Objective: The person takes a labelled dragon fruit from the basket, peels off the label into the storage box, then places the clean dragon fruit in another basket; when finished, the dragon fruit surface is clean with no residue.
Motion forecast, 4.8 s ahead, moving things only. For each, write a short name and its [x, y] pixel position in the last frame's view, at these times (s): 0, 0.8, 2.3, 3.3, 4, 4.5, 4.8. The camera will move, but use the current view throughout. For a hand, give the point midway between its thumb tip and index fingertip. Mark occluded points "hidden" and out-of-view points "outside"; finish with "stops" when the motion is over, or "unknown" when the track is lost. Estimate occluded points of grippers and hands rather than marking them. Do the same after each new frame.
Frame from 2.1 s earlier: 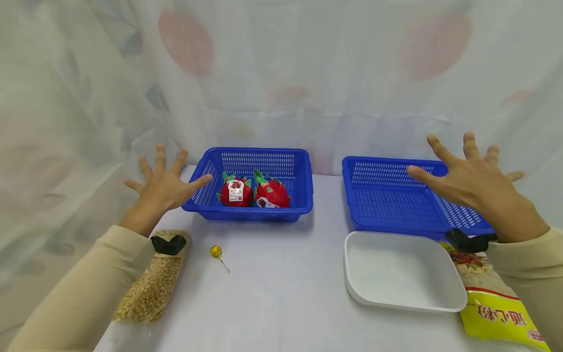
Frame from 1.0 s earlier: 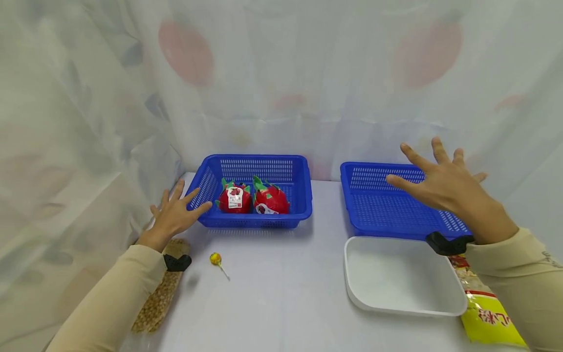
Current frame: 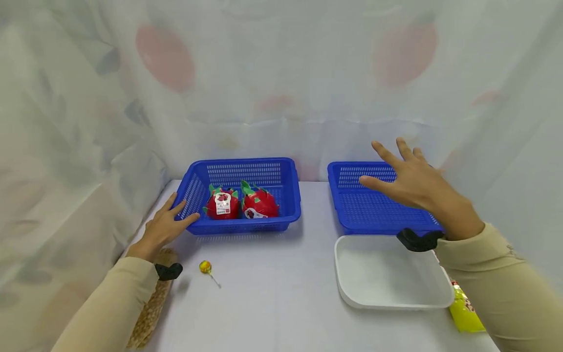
red dragon fruit: [260, 204] [260, 204] [260, 204] [259, 203] [263, 195] [271, 189] [282, 203]
white fruit label sticker: [255, 214] [255, 214] [255, 214] [255, 214] [260, 199] [275, 190] [291, 207]
right hand: [365, 161] [314, 162] [249, 179] [247, 196] [251, 180] [266, 170] [278, 186]

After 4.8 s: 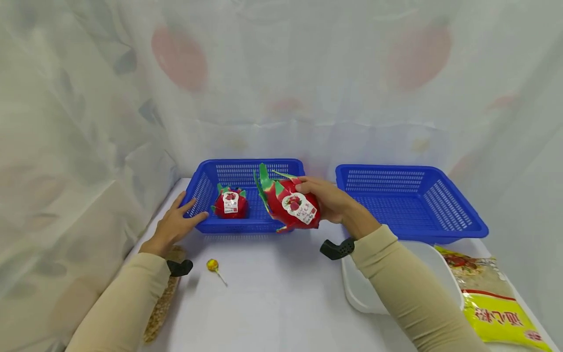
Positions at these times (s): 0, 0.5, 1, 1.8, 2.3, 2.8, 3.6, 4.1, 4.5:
red dragon fruit: [290, 203] [305, 243] [297, 268] [292, 272] stops
white fruit label sticker: [299, 207] [318, 249] [310, 273] [304, 272] stops
left hand: [191, 205] [192, 205] [192, 201] [239, 231] [272, 262] [287, 268] stops
right hand: [287, 186] [301, 223] [290, 249] [283, 253] [282, 252] [281, 252] [289, 253] [286, 259] [287, 261]

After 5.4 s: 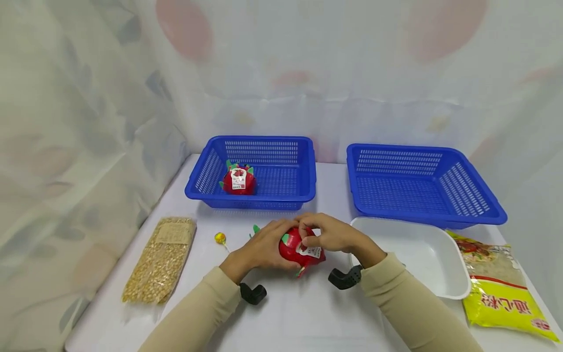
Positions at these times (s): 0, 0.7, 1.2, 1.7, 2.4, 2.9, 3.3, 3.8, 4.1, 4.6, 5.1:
white fruit label sticker: [310, 248] [323, 220] [354, 212] [370, 229] [367, 248] [363, 252] stops
right hand: [300, 244] [321, 209] [360, 206] [374, 224] [367, 239] [362, 250] [361, 252] [359, 253] [360, 250] [367, 240] [386, 228]

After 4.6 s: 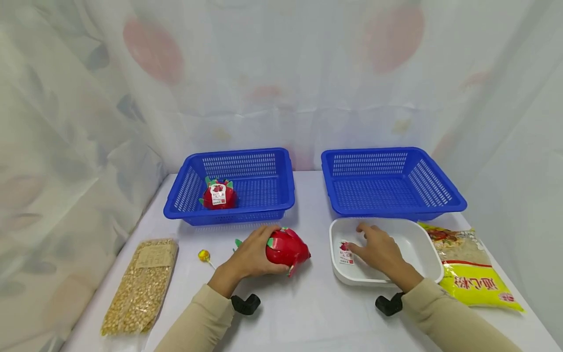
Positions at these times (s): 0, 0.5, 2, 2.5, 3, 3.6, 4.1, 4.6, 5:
red dragon fruit: [283, 248] [283, 246] hidden [282, 247] [280, 245] [292, 219] [332, 181] [377, 173] [396, 180]
right hand: [348, 240] [363, 225] [446, 183] [442, 197] [438, 203] stops

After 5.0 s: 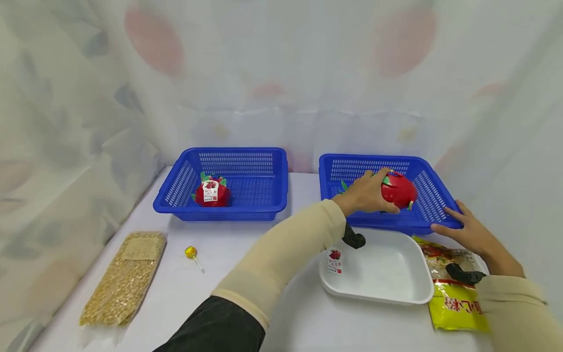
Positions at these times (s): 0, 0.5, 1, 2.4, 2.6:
red dragon fruit: [393, 191] [392, 204] [400, 207] [405, 206] [405, 206]
left hand: [390, 189] [389, 201] [390, 203] [354, 157] [334, 152]

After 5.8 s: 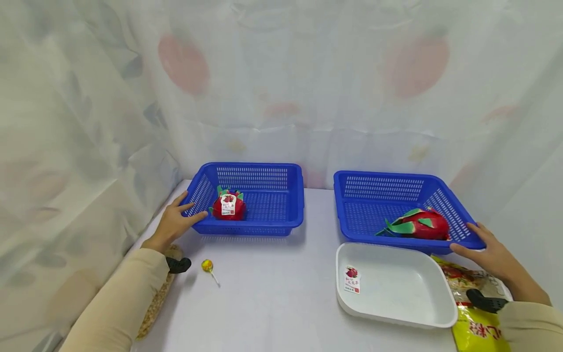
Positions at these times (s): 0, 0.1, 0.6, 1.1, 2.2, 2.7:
right hand: [459, 235] [461, 234] [464, 217] [437, 201] [316, 162] [264, 160]

